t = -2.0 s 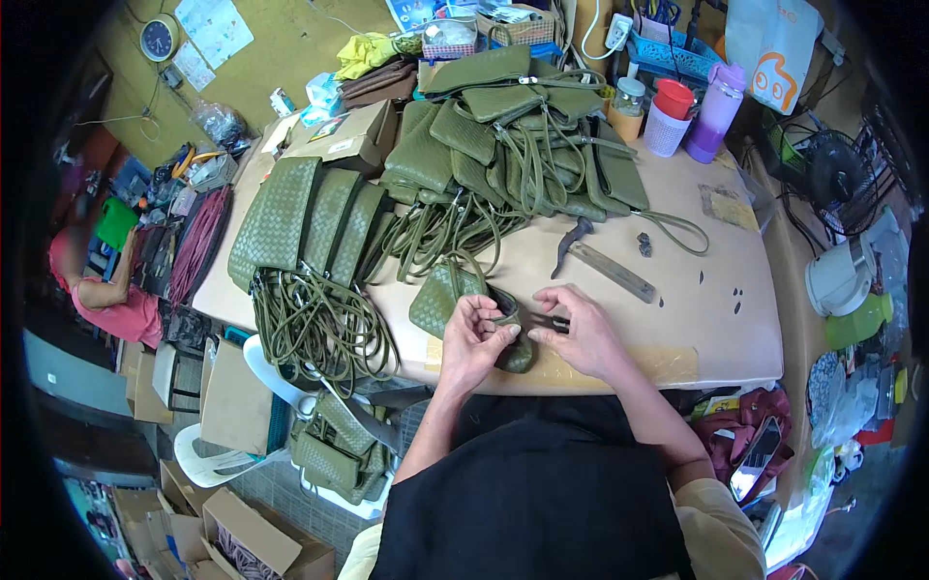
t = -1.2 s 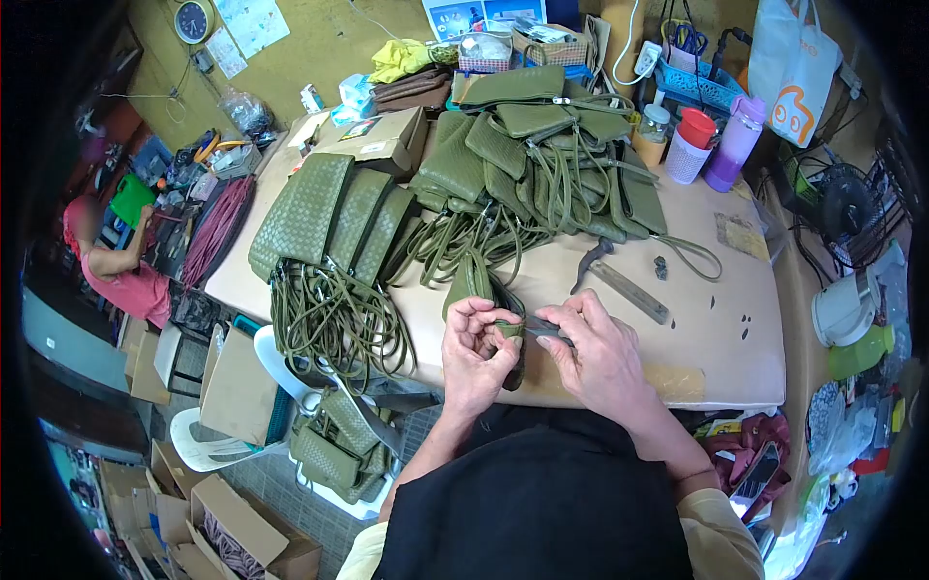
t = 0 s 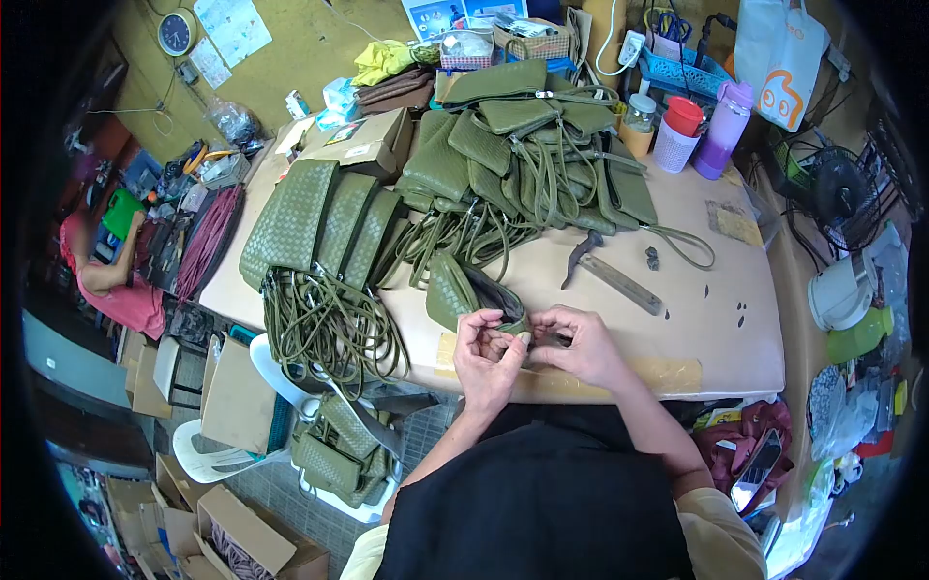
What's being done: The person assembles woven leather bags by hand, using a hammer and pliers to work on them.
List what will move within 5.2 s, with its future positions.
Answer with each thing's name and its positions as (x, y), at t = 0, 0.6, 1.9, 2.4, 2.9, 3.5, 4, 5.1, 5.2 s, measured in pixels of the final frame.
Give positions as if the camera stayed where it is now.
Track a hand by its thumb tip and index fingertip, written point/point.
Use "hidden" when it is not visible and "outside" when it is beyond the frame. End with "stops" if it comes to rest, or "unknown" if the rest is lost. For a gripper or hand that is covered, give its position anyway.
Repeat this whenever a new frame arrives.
green woven leather pouch with wrist strap: (470, 300) (467, 303) (482, 294) (482, 295) (499, 301) (534, 314) (538, 324) (562, 355) (557, 355)
black thread snips: (549, 339) (564, 345) hidden hidden (582, 305) (629, 315) (629, 315) (620, 291) (627, 293)
left hand: (525, 336)/(497, 312) (539, 332)/(534, 327) (537, 321)/(531, 323) (538, 324)/(534, 325) (538, 365)/(535, 369) (573, 336)/(563, 320) (354, 304)/(363, 279) (510, 348)/(505, 328) (517, 352)/(513, 332)
right hand: (532, 352)/(529, 328) (555, 338)/(557, 331) (564, 330)/(561, 322) (563, 330)/(564, 321) (557, 314)/(572, 286) (570, 352)/(573, 324) (584, 332)/(581, 324) (626, 302)/(622, 302) (602, 333)/(604, 325)

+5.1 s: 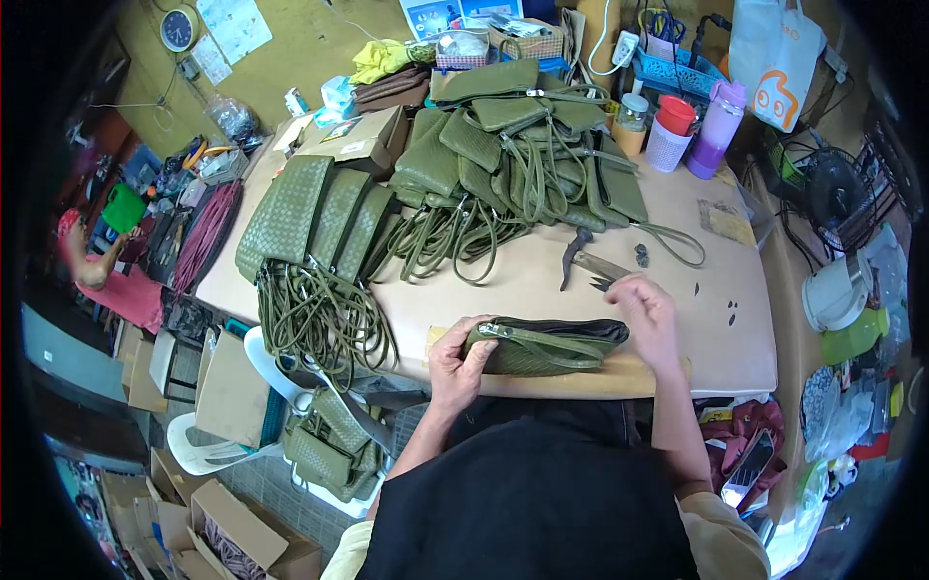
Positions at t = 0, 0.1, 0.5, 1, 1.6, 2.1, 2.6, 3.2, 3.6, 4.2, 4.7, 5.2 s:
green woven leather pouch with wrist strap: (546, 347) (540, 346) (549, 344) (552, 332) (558, 329) (544, 333) (582, 322) (540, 335) (551, 343) (545, 339) (549, 347) (565, 319)
left hand: (494, 340)/(490, 320) (501, 343)/(497, 323) (502, 333)/(504, 326) (485, 334)/(480, 318) (491, 351)/(486, 328) (483, 345)/(485, 324) (505, 349)/(497, 341) (474, 344)/(468, 334) (486, 338)/(484, 325) (489, 338)/(489, 328) (494, 351)/(493, 338) (509, 331)/(508, 321)
right hand: (611, 295)/(608, 296) (585, 325)/(588, 318) (598, 333)/(605, 326) (610, 327)/(625, 301) (631, 310)/(635, 308) (586, 321)/(594, 313) (508, 336)/(523, 335) (617, 297)/(625, 289) (625, 329)/(627, 332) (496, 337)/(519, 329) (588, 356)/(602, 347) (599, 329)/(614, 316)

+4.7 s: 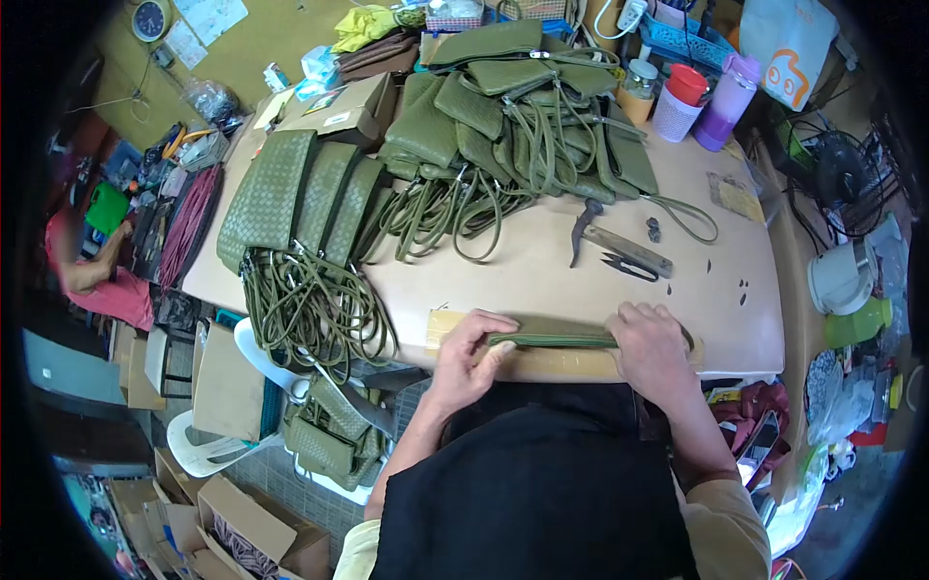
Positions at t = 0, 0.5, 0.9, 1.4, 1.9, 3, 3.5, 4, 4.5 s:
green woven leather pouch with wrist strap: (566, 335) (581, 305) (582, 355) (584, 354) (580, 358) (582, 355) (581, 351) (600, 341) (565, 333)
small dark rubbing block: (653, 229) (653, 229) (653, 229) (597, 262) (539, 302) (530, 311) (549, 297) (637, 273) (596, 319)
left hand: (505, 339)/(503, 325) (521, 317)/(519, 306) (531, 328)/(531, 332) (533, 323)/(534, 322) (532, 326)/(535, 321) (533, 321)/(536, 319) (532, 323)/(535, 319) (534, 347)/(521, 322) (525, 346)/(526, 336)
right hand: (605, 342)/(620, 331) (617, 313)/(632, 299) (618, 326)/(623, 307) (599, 276)/(590, 260) (549, 308)/(546, 301) (542, 314)/(546, 305) (559, 300)/(555, 293) (643, 280)/(638, 274) (591, 322)/(580, 305)

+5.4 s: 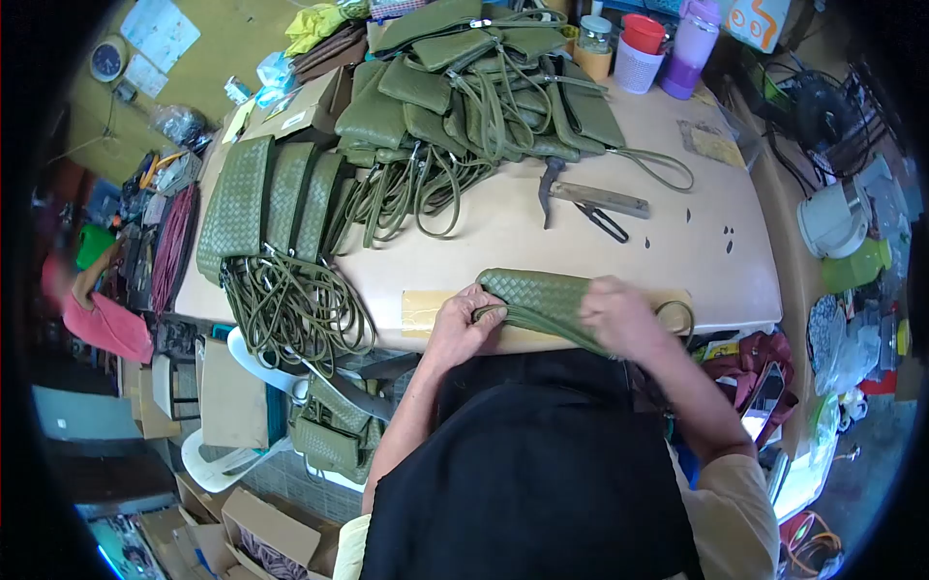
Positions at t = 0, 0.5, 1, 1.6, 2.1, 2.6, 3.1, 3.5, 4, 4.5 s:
green woven leather pouch with wrist strap: (549, 306) (532, 289) (530, 286) (529, 283) (532, 283) (534, 284) (531, 284) (527, 283) (534, 287) (499, 282)
small dark rubbing block: hidden hidden hidden (569, 306) (593, 302) (629, 274) (569, 287) (533, 289) (574, 302) (620, 317)
left hand: (500, 317)/(500, 311) (490, 316)/(489, 304) (533, 348)/(545, 314) (539, 346)/(552, 306) (541, 341)/(560, 304) (538, 346)/(555, 304) (525, 345)/(524, 301) (483, 300)/(478, 288) (476, 304)/(457, 287) (558, 324)/(560, 282)
right hand: (594, 318)/(589, 318) (564, 329)/(581, 308) (564, 317)/(583, 308) (563, 314)/(559, 305) (589, 316)/(587, 305) (610, 295)/(616, 283) (561, 303)/(563, 290) (530, 302)/(531, 291) (515, 289)/(518, 277) (609, 351)/(599, 331)

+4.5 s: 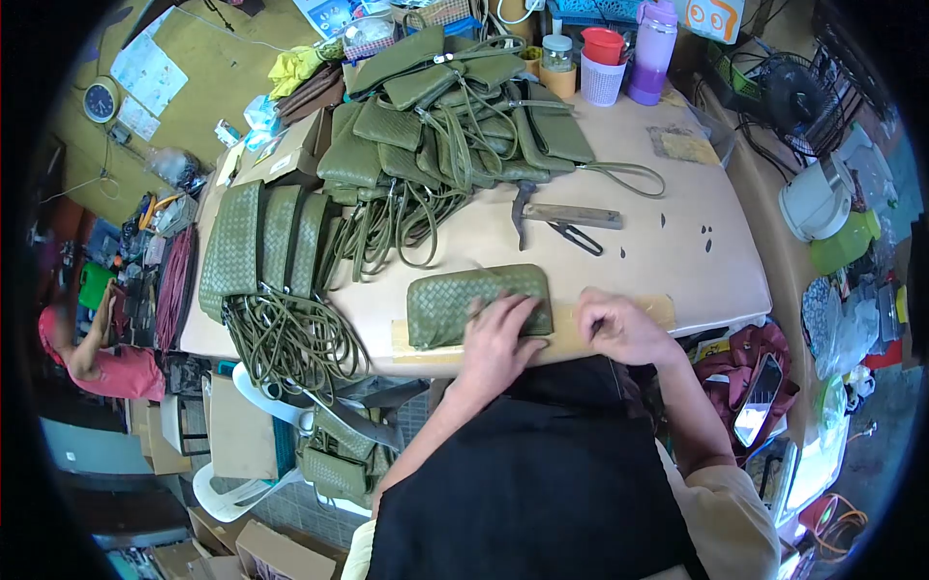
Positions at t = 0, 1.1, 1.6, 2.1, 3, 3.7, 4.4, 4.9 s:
green woven leather pouch with wrist strap: (476, 304) (477, 300) (478, 300) (478, 300) (491, 303) stops
small dark rubbing block: (595, 328) (501, 306) hidden hidden (591, 288) hidden hidden hidden
left hand: (537, 340)/(534, 299) (498, 316)/(495, 310) (499, 318)/(495, 315) (502, 317)/(495, 318) (517, 317)/(511, 317) (492, 329)/(484, 323) (495, 325)/(485, 320) (485, 331)/(470, 326)
right hand: (588, 361)/(576, 343) (517, 315)/(514, 313) (539, 291)/(532, 287) (573, 288)/(572, 281) (592, 299)/(596, 293) (557, 306)/(555, 299) (533, 306)/(532, 301) (527, 300)/(522, 294)

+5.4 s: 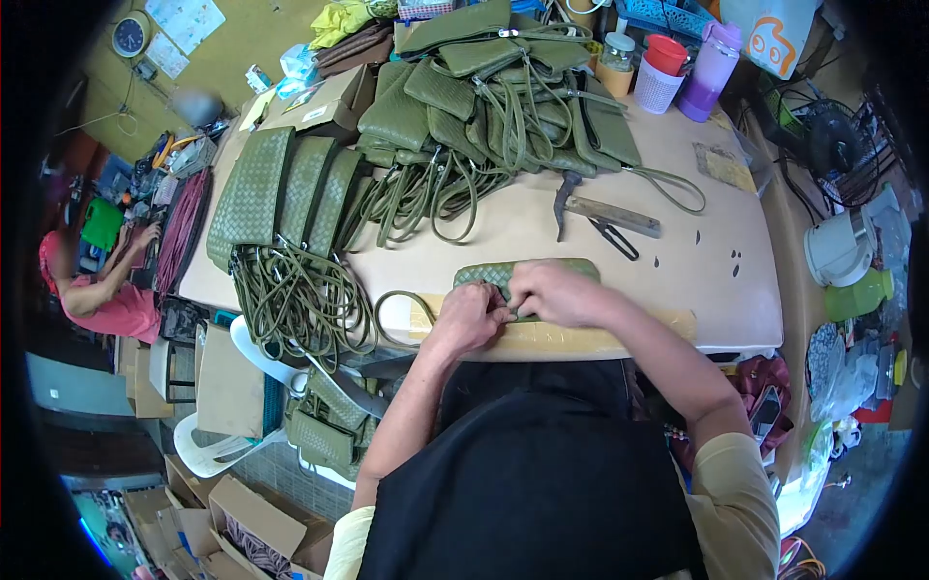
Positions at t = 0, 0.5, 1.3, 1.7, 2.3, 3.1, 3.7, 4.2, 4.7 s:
green woven leather pouch with wrist strap: (525, 287) (524, 288) (526, 293) (527, 295) (526, 292) (556, 295) stops
left hand: (512, 317)/(496, 309) (502, 315)/(492, 304) (503, 318)/(494, 309) (503, 316)/(491, 309) (502, 314)/(491, 309) (526, 327)/(518, 313) (500, 316)/(495, 305) stops
right hand: (535, 300)/(530, 295) (526, 304)/(527, 300) (539, 283)/(533, 278) (525, 293)/(526, 284) (553, 308)/(553, 301) (547, 321)/(545, 316) (547, 316)/(547, 311) (516, 310)/(515, 302) (527, 302)/(524, 296)

